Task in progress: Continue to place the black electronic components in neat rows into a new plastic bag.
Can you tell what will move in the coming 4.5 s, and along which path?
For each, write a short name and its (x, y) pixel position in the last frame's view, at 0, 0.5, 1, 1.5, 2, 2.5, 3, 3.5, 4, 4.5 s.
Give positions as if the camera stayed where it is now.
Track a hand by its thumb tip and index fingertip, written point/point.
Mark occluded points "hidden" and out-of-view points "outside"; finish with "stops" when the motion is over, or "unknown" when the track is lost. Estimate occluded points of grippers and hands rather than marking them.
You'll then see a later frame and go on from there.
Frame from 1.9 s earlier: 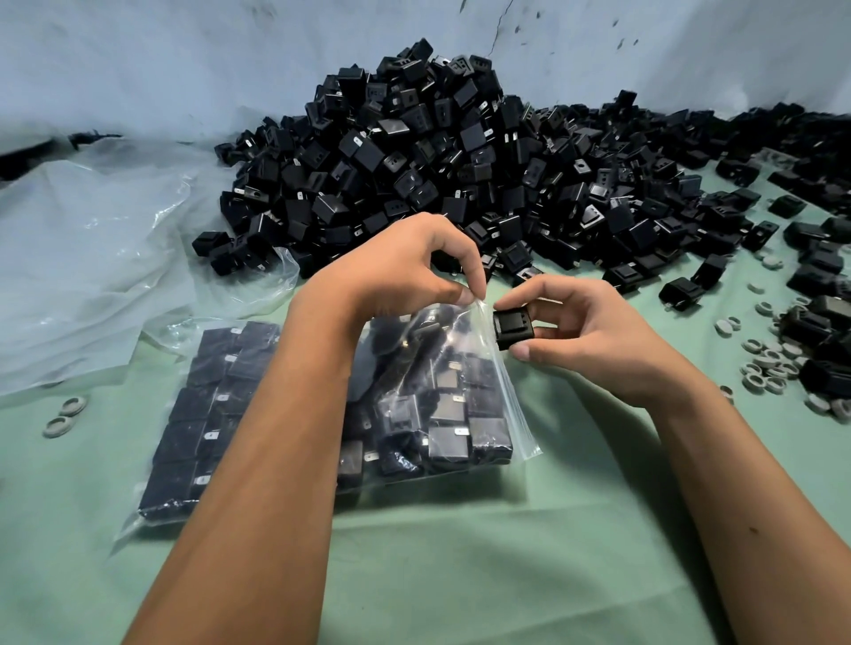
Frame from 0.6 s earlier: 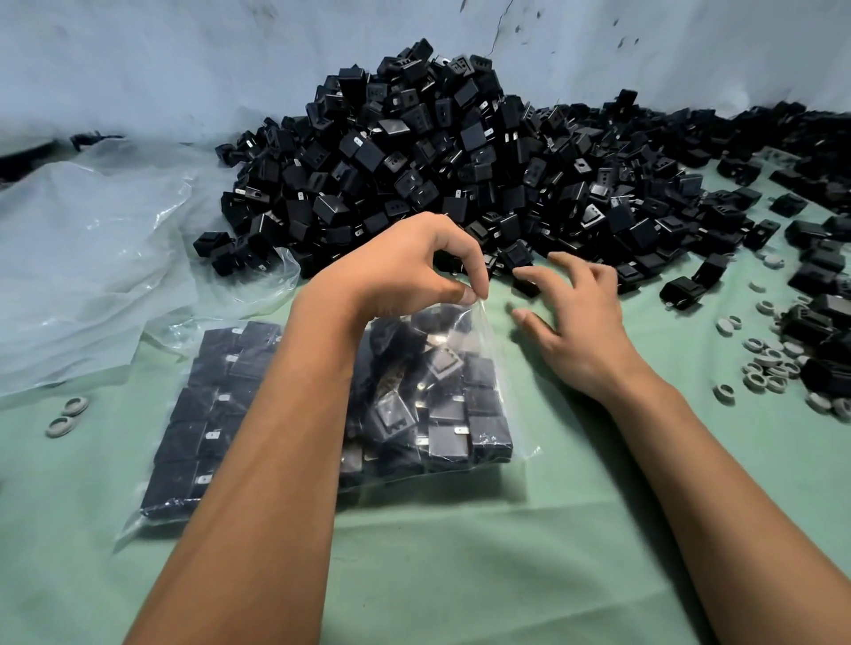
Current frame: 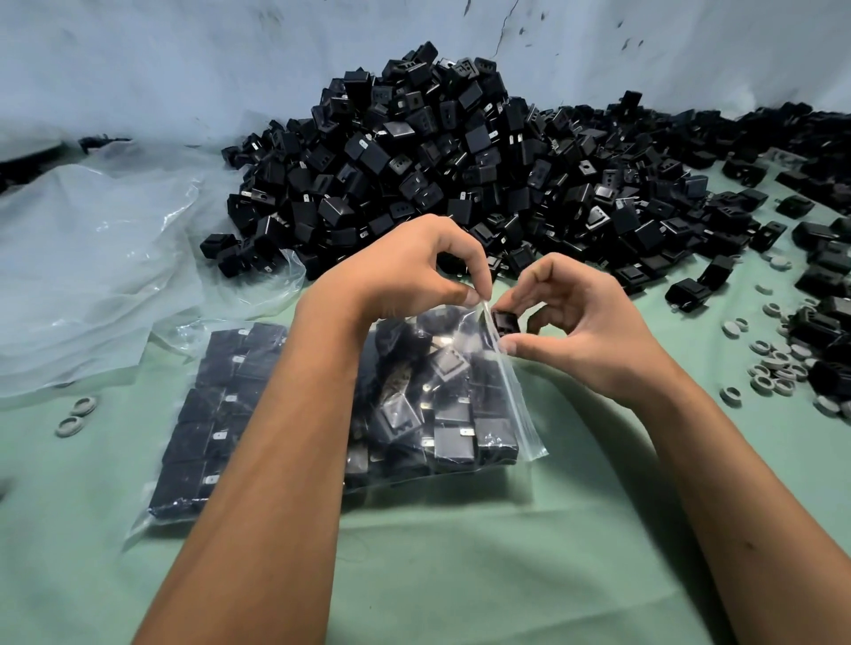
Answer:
black plug charger: (520, 258) (520, 258) (520, 258) (522, 277) (505, 330) (454, 369) hidden hidden hidden hidden
black plug charger: hidden hidden hidden hidden (494, 277) (494, 277) (494, 277) (501, 294) (508, 312) hidden
right hand: (500, 346)/(518, 304) (486, 350)/(500, 320) (495, 326)/(498, 317) (506, 299)/(507, 279) (483, 361)/(484, 318) (486, 381)/(486, 343) (495, 330)/(498, 323) (486, 309)/(469, 277) (502, 334)/(526, 303) (487, 361)/(489, 330)

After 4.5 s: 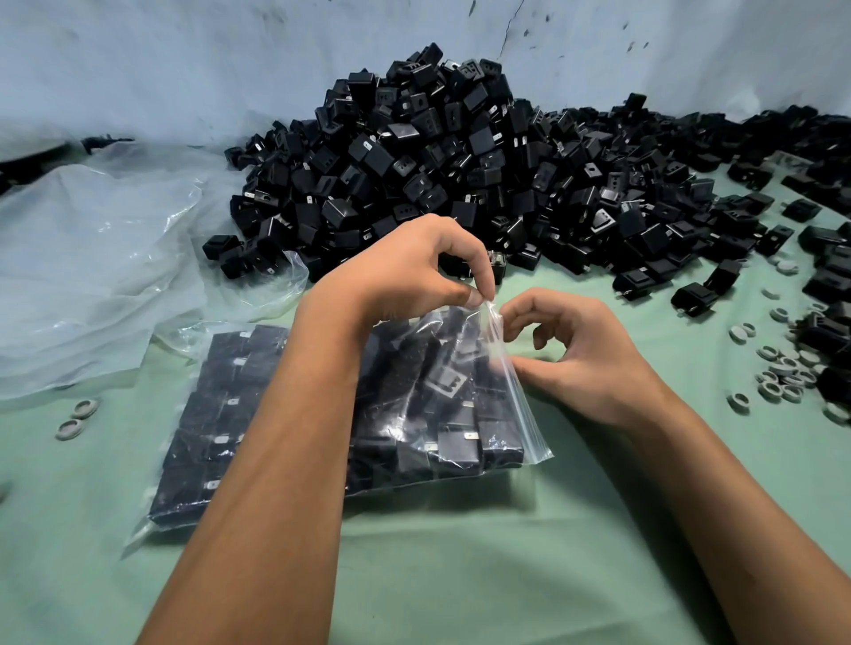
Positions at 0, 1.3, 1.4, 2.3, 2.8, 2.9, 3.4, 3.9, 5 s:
black plug charger: (496, 265) (514, 290) (515, 298) (481, 334) hidden hidden hidden hidden hidden
right hand: (492, 365)/(495, 334) (499, 297)/(517, 284) (500, 303)/(526, 279) (488, 338)/(476, 321) (470, 347)/(466, 332) (478, 339)/(473, 332) (511, 310)/(508, 301) (507, 285)/(497, 234) (482, 338)/(482, 346)

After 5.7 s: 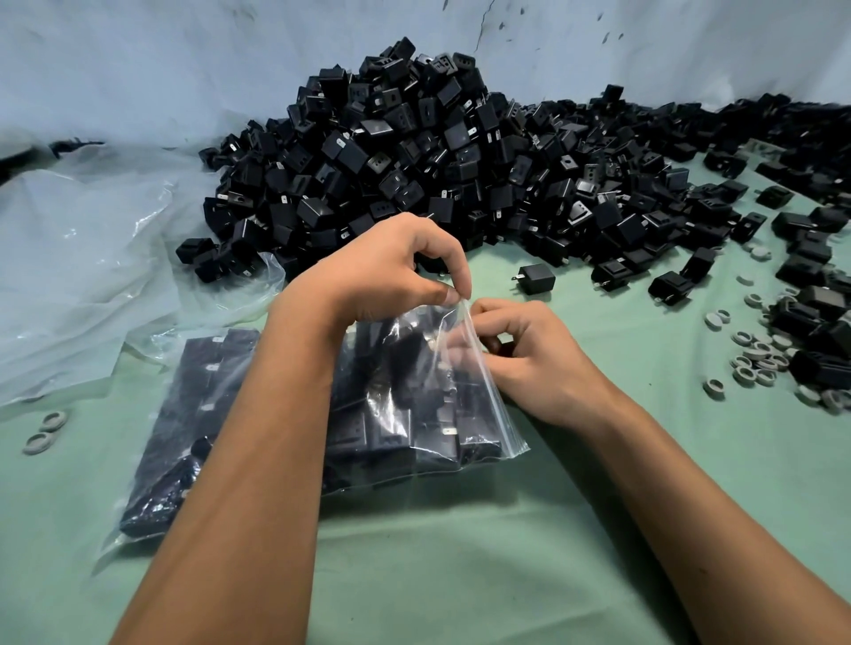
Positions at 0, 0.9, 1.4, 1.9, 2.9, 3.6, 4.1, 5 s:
black plug charger: (536, 278) (524, 306) (493, 336) hidden hidden hidden hidden hidden
black plug charger: hidden hidden hidden hidden hidden (502, 282) (501, 329) hidden
right hand: (446, 357)/(439, 348) (507, 306)/(517, 293) (486, 311)/(480, 329) (478, 337)/(472, 344) (472, 278)/(454, 242) (497, 297)/(509, 276) (492, 337)/(493, 315) (460, 347)/(460, 336)

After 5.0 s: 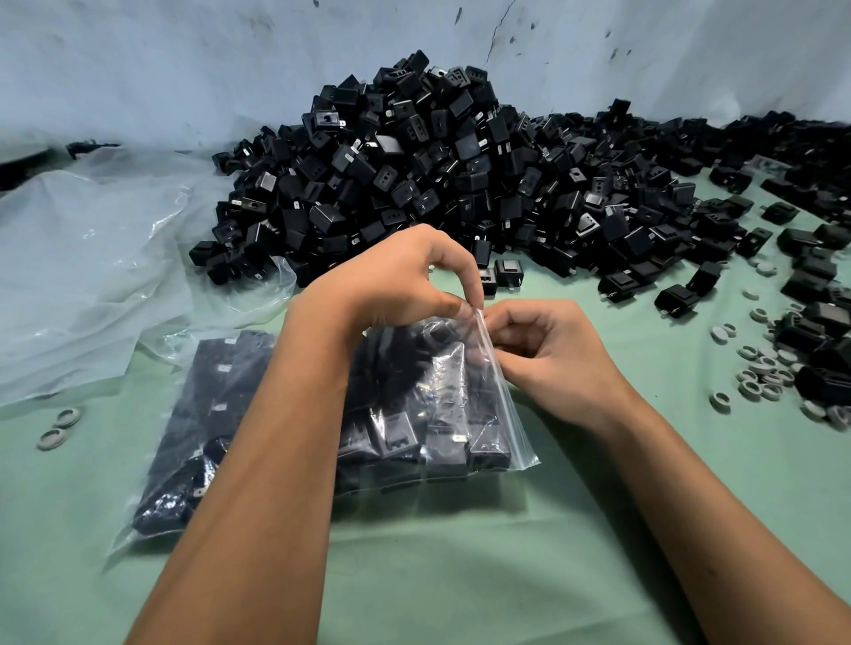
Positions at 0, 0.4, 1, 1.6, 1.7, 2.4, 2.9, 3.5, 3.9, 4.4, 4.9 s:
clear zip bag of black chargers: (350, 415) (350, 414) (356, 409) (355, 403) (356, 406) (354, 410) (357, 409) (354, 409) (371, 408) (373, 433) (392, 490)
black plug charger: (487, 281) (487, 281) (491, 285) (501, 347) (497, 358) hidden hidden hidden hidden hidden hidden
left hand: (474, 314)/(482, 307) (474, 314)/(483, 306) (470, 298)/(483, 289) (465, 296)/(475, 289) (468, 303)/(480, 296) (477, 334)/(488, 321) (487, 337)/(492, 322) (487, 300)/(490, 300) (543, 296)/(515, 340) (517, 305)/(475, 341) (430, 324)/(379, 354)
right hand: (470, 355)/(470, 343) (470, 347)/(474, 341) (474, 302)/(489, 292) (502, 367)/(493, 327) (503, 378)/(492, 337) (505, 363)/(495, 339) (491, 373)/(488, 352) (485, 358)/(505, 324) (502, 393)/(521, 408) (505, 362)/(523, 381) (434, 315)/(452, 331)

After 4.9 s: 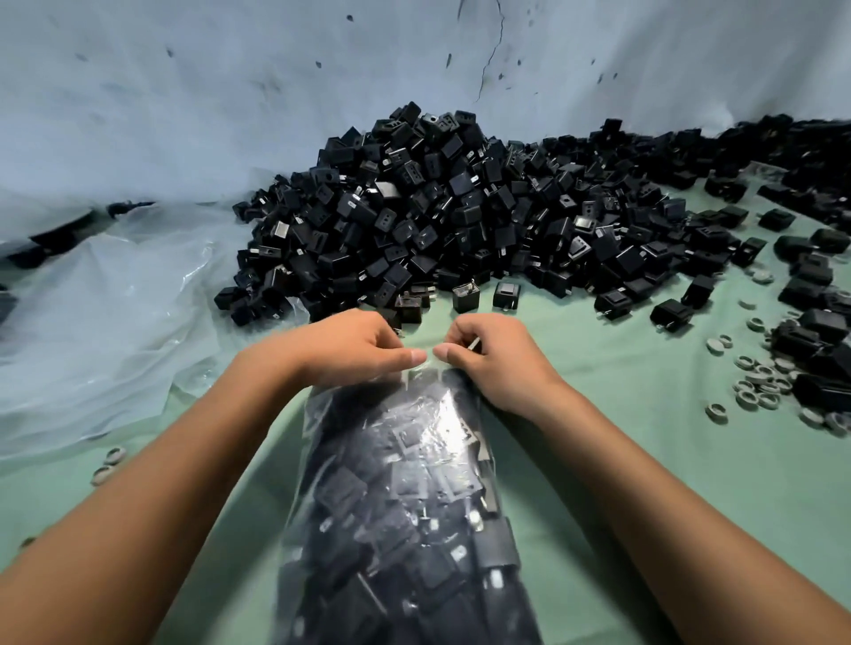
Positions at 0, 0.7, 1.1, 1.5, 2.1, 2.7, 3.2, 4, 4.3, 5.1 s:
clear zip bag of black chargers: (403, 512) (413, 506) (415, 506) (417, 509) (415, 512) (417, 515) stops
left hand: (431, 354)/(386, 384) (445, 361)/(429, 373) (439, 361)/(425, 369) (447, 358)/(428, 368) (445, 363)/(427, 370) (441, 362)/(425, 375) (441, 363)/(430, 369) (436, 365)/(418, 376) stops
right hand: (435, 345)/(452, 360) (452, 352)/(455, 344) (450, 344)/(457, 331) (450, 344)/(459, 332) (438, 354)/(452, 340) (441, 354)/(464, 339) (440, 350)/(452, 376) (440, 347)/(453, 371) (432, 351)/(446, 376) (430, 353)/(445, 375)

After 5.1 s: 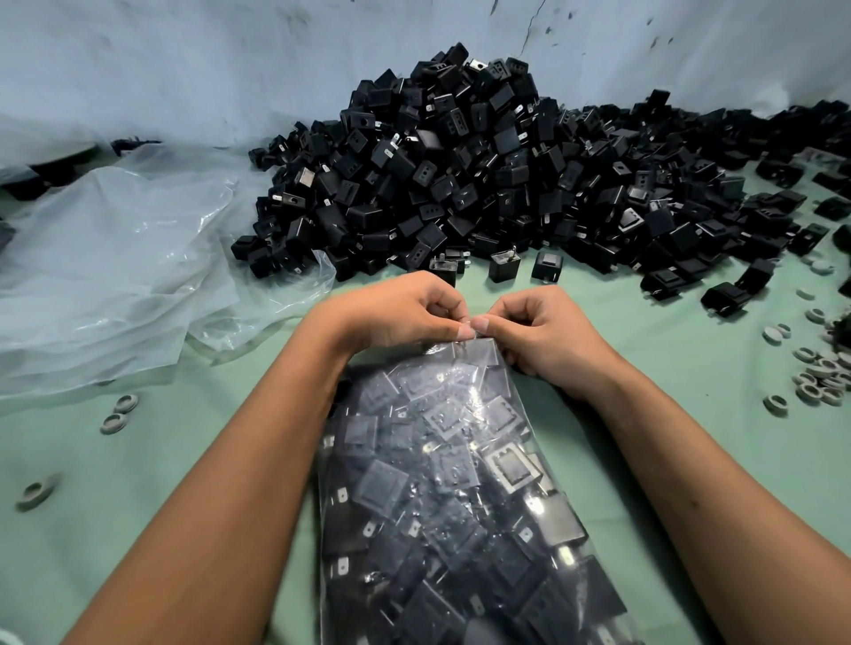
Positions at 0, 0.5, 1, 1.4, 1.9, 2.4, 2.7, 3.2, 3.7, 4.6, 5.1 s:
left hand: (473, 334)/(458, 344) (483, 332)/(466, 342) (425, 337)/(397, 344) (383, 339)/(370, 356) (376, 331)/(360, 346) (377, 330)/(360, 346) (376, 333)/(358, 347) (439, 346)/(432, 322) (444, 346)/(425, 333) (459, 338)/(445, 336) (462, 336)/(446, 346)
right hand: (470, 319)/(487, 343) (484, 298)/(487, 341) (482, 304)/(493, 337) (464, 307)/(470, 329) (427, 345)/(418, 334) (428, 345)/(428, 341) (406, 339)/(410, 347) (462, 334)/(469, 338) (461, 335)/(468, 337) (457, 328)/(466, 333) (459, 327)/(464, 328)

